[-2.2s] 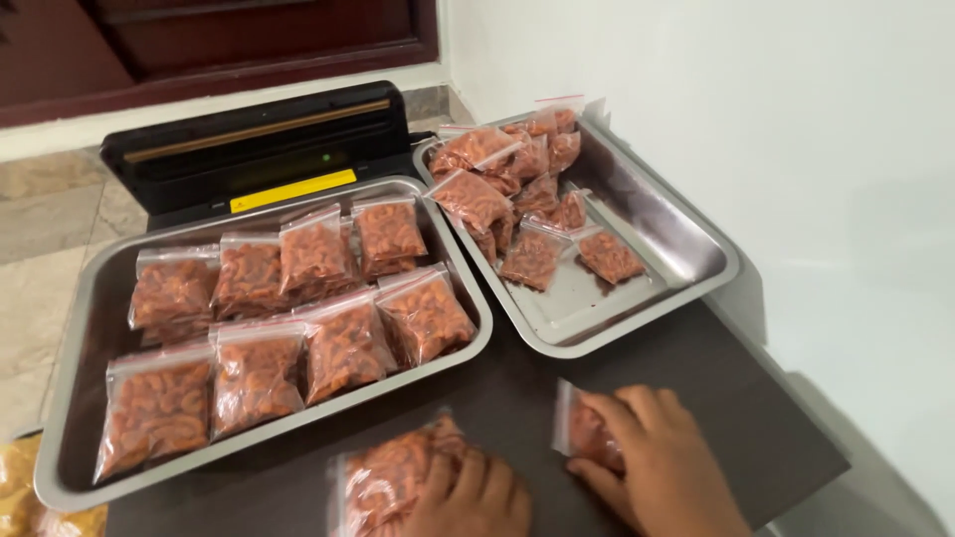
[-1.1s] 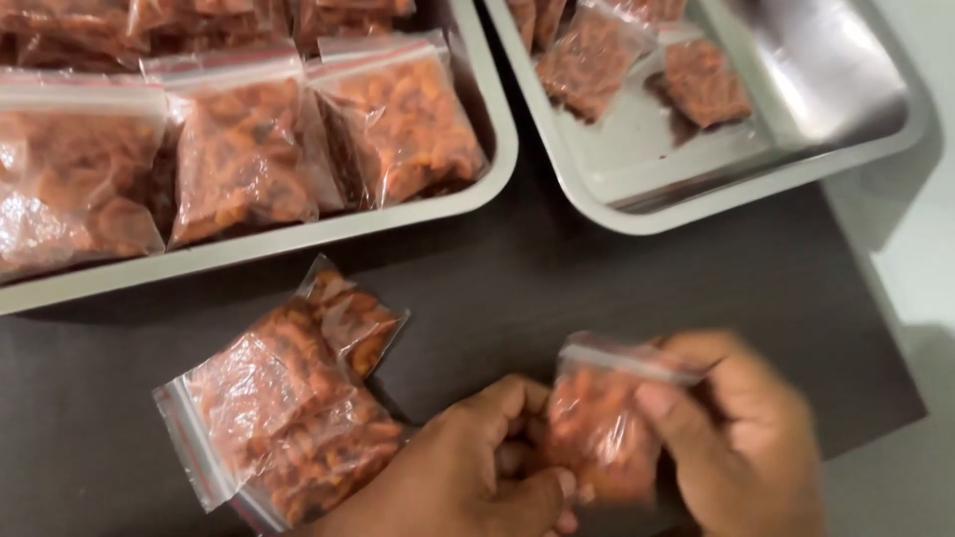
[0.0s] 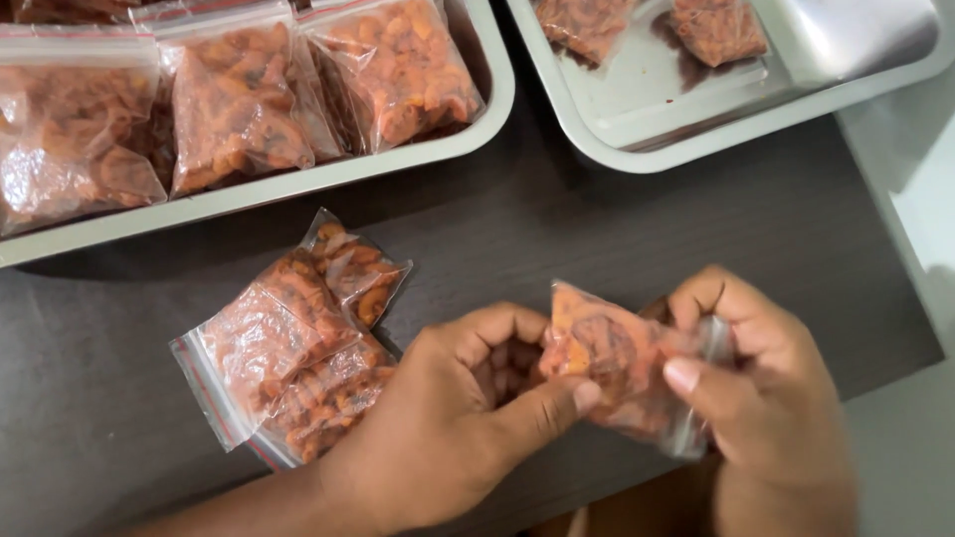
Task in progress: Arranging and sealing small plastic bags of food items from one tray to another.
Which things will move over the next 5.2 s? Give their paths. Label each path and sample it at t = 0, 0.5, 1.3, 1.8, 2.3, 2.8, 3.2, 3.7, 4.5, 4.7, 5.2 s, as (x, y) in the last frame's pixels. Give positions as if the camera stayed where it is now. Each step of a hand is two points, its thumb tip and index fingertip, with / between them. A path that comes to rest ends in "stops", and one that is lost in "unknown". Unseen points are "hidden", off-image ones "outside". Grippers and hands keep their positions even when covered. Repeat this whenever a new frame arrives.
small zip bag of cashews: (627, 370) (647, 369) (636, 442) (568, 302) (588, 354) (598, 400) (598, 396) (594, 305) (694, 256) (777, 202) (807, 199)
small zip bag of cashews: (328, 406) (328, 406) (328, 406) (328, 406) (328, 406) (328, 406) (328, 406) (328, 406) (328, 406) (328, 406) (338, 433)
small zip bag of cashews: (261, 343) (261, 343) (261, 343) (261, 343) (261, 343) (261, 343) (261, 343) (261, 343) (305, 305) (299, 326) (301, 294)
left hand: (596, 402)/(576, 371) (584, 389)/(575, 364) (595, 390)/(562, 418) (574, 378)/(542, 266) (584, 413)/(584, 353) (611, 422)/(614, 374) (582, 400)/(567, 328) (629, 533)/(654, 526) (393, 395)/(314, 386) (339, 394)/(237, 338) (232, 376)/(247, 346)
right hand: (673, 363)/(683, 344) (627, 384)/(639, 313) (676, 398)/(677, 401) (618, 469)/(626, 403) (628, 396)/(627, 343) (628, 421)/(610, 333) (632, 390)/(610, 342) (617, 337)/(607, 309) (688, 357)/(688, 296) (745, 303)/(781, 218) (382, 512)/(359, 431)

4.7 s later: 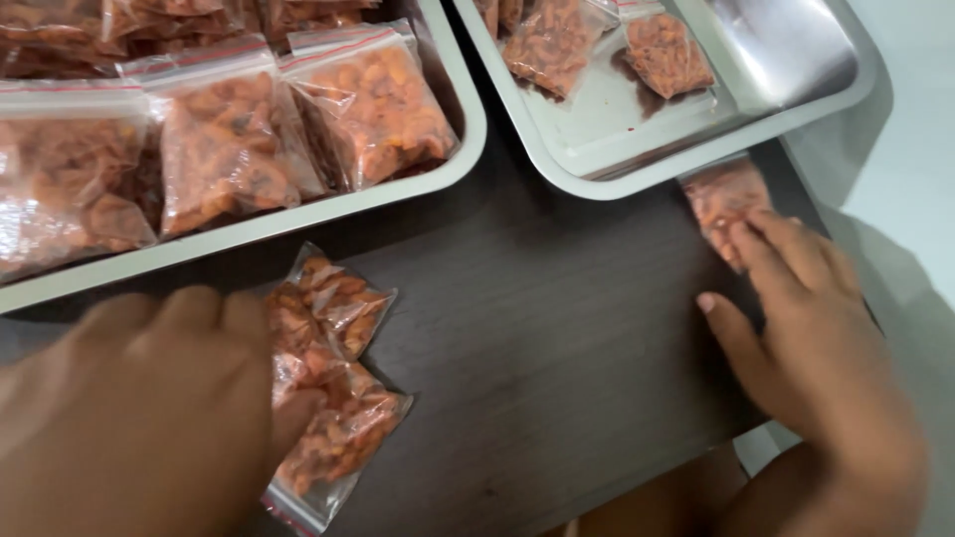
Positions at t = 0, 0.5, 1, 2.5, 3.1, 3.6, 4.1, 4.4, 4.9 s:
small zip bag of cashews: (728, 209) (770, 201) stops
small zip bag of cashews: (340, 440) (326, 441) (361, 442) (571, 341) (563, 397) (559, 406) (551, 409) (551, 419) (589, 441)
small zip bag of cashews: (286, 343) (286, 313) hidden (220, 362) stops
left hand: (327, 410)/(224, 360) (219, 398)/(234, 367) (340, 360)/(344, 348) (557, 402)/(556, 391) (562, 421)/(547, 374) (537, 404)/(510, 314) (534, 393)/(536, 337) (564, 431)/(535, 337) (571, 430)/(554, 419)
right hand: (707, 302)/(734, 223) (373, 518)/(348, 442) (399, 499)/(382, 451) (594, 394)/(611, 341) (571, 424)/(574, 408) (580, 428)/(552, 311) (577, 408)/(596, 379) (570, 415)/(577, 382) (579, 431)/(602, 419)

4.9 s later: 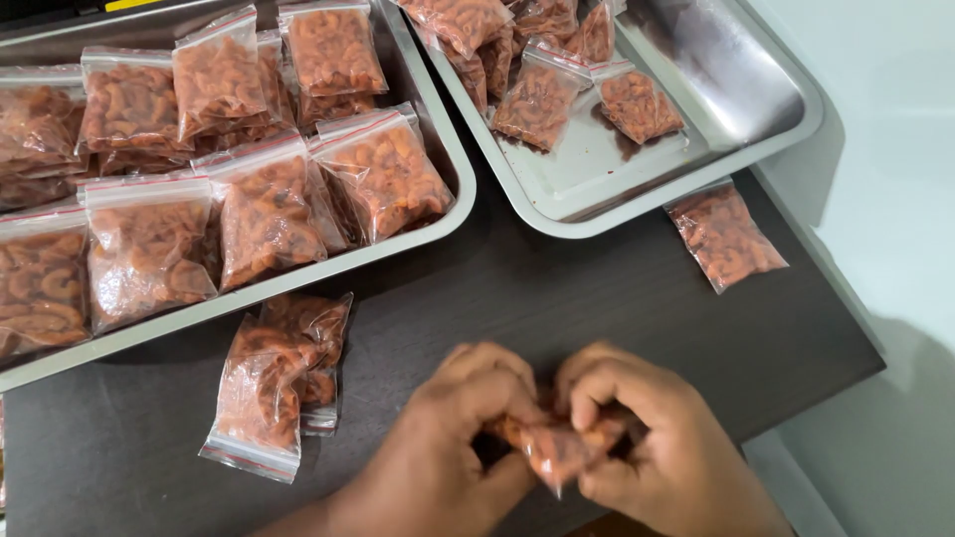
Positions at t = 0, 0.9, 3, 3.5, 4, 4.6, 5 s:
small zip bag of cashews: (555, 445) (518, 348) (672, 245) stops
small zip bag of cashews: (260, 395) (260, 395) (260, 395) (240, 401) (666, 374) (526, 410) (541, 421)
left hand: (554, 442)/(536, 431) (507, 411)/(520, 372) unknown
right hand: (560, 442)/(581, 431) (535, 420)/(534, 396) (528, 360)/(538, 301) (257, 410)/(228, 389) (646, 372)/(648, 345) (548, 420)/(541, 359) (567, 426)/(552, 384)

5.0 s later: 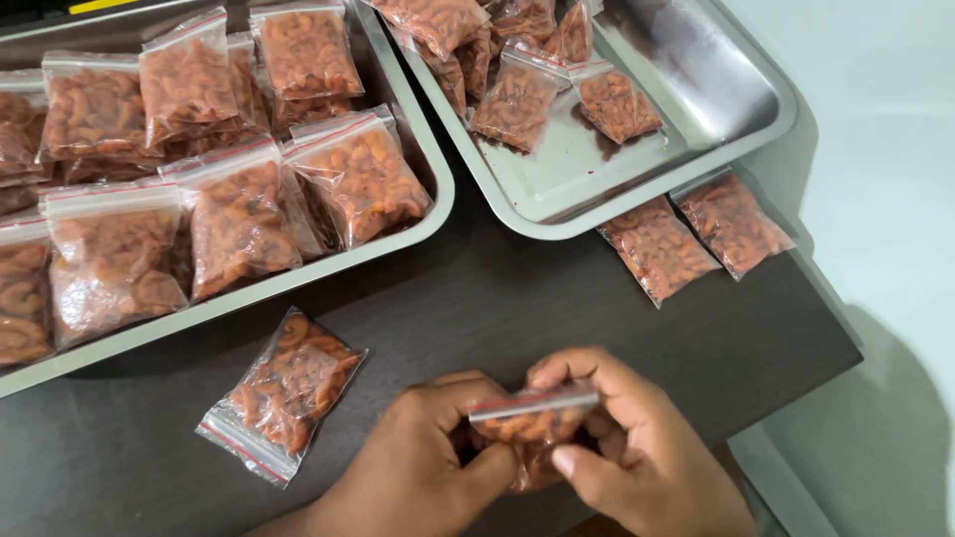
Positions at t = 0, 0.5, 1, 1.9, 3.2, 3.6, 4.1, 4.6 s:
small zip bag of cashews: (530, 430) (514, 400) (536, 401) (542, 388) (550, 414) (532, 450) (532, 444) (541, 397)
left hand: (512, 442)/(522, 442) (498, 409)/(501, 388) (522, 451)/(534, 387) (512, 405)/(509, 402) (502, 401)/(485, 439) (511, 446)/(541, 466) (514, 413)/(509, 432) (494, 407)/(429, 469)
right hand: (555, 435)/(539, 393) (521, 455)/(543, 335) (548, 416)/(581, 326) (568, 404)/(574, 433) (575, 363)/(562, 367) (500, 490)/(517, 396) (552, 403)/(544, 407) (614, 362)/(619, 293)

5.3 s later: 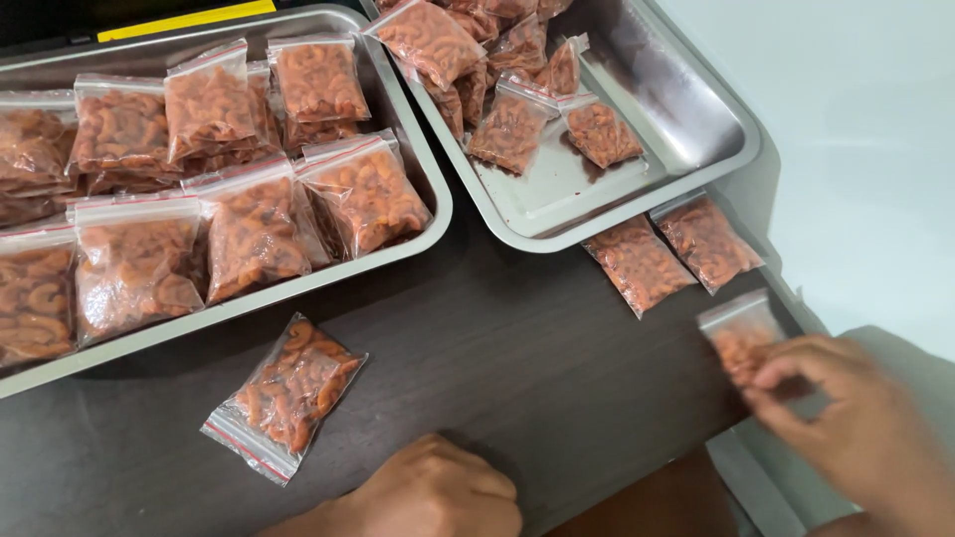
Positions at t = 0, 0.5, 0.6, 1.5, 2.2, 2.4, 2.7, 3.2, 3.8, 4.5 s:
small zip bag of cashews: (746, 343) (762, 312) (761, 310) (766, 321) stops
small zip bag of cashews: (286, 397) (286, 397) (286, 397) (551, 368) (508, 386) (513, 395) (521, 412) (507, 410) (512, 406) (523, 413)
left hand: (522, 511)/(448, 536) (532, 513)/(468, 532) (519, 476)/(467, 506) (511, 420)/(482, 377) (494, 409)/(487, 354) (513, 424)/(497, 403) (520, 446)/(497, 419) (512, 423)/(498, 386) (500, 400)/(506, 370) (497, 393)/(493, 412)
right hand: (742, 406)/(744, 399) (765, 348)/(762, 337) (751, 342)/(752, 332) (547, 398)/(551, 382) (517, 420)/(523, 375) (517, 437)/(513, 385) (534, 404)/(534, 396) (533, 412)/(554, 348) (543, 407)/(555, 343) (523, 412)/(539, 359)

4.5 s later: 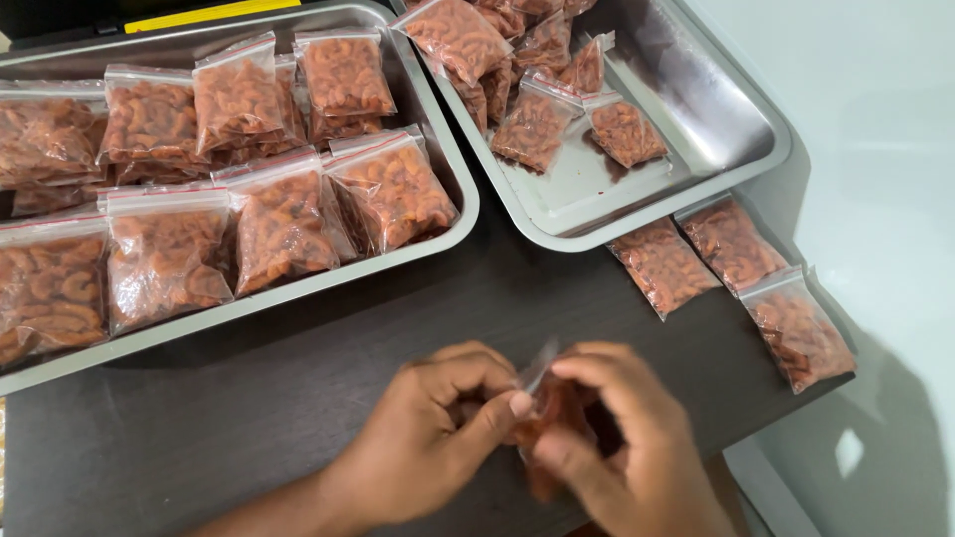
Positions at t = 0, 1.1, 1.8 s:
small zip bag of cashews: (552, 418) (523, 385) (530, 395)
left hand: (523, 396)/(518, 415) (496, 369)/(481, 326) (488, 398)/(473, 351)
right hand: (551, 416)/(566, 363) (514, 443)/(517, 418) (565, 451)/(542, 435)

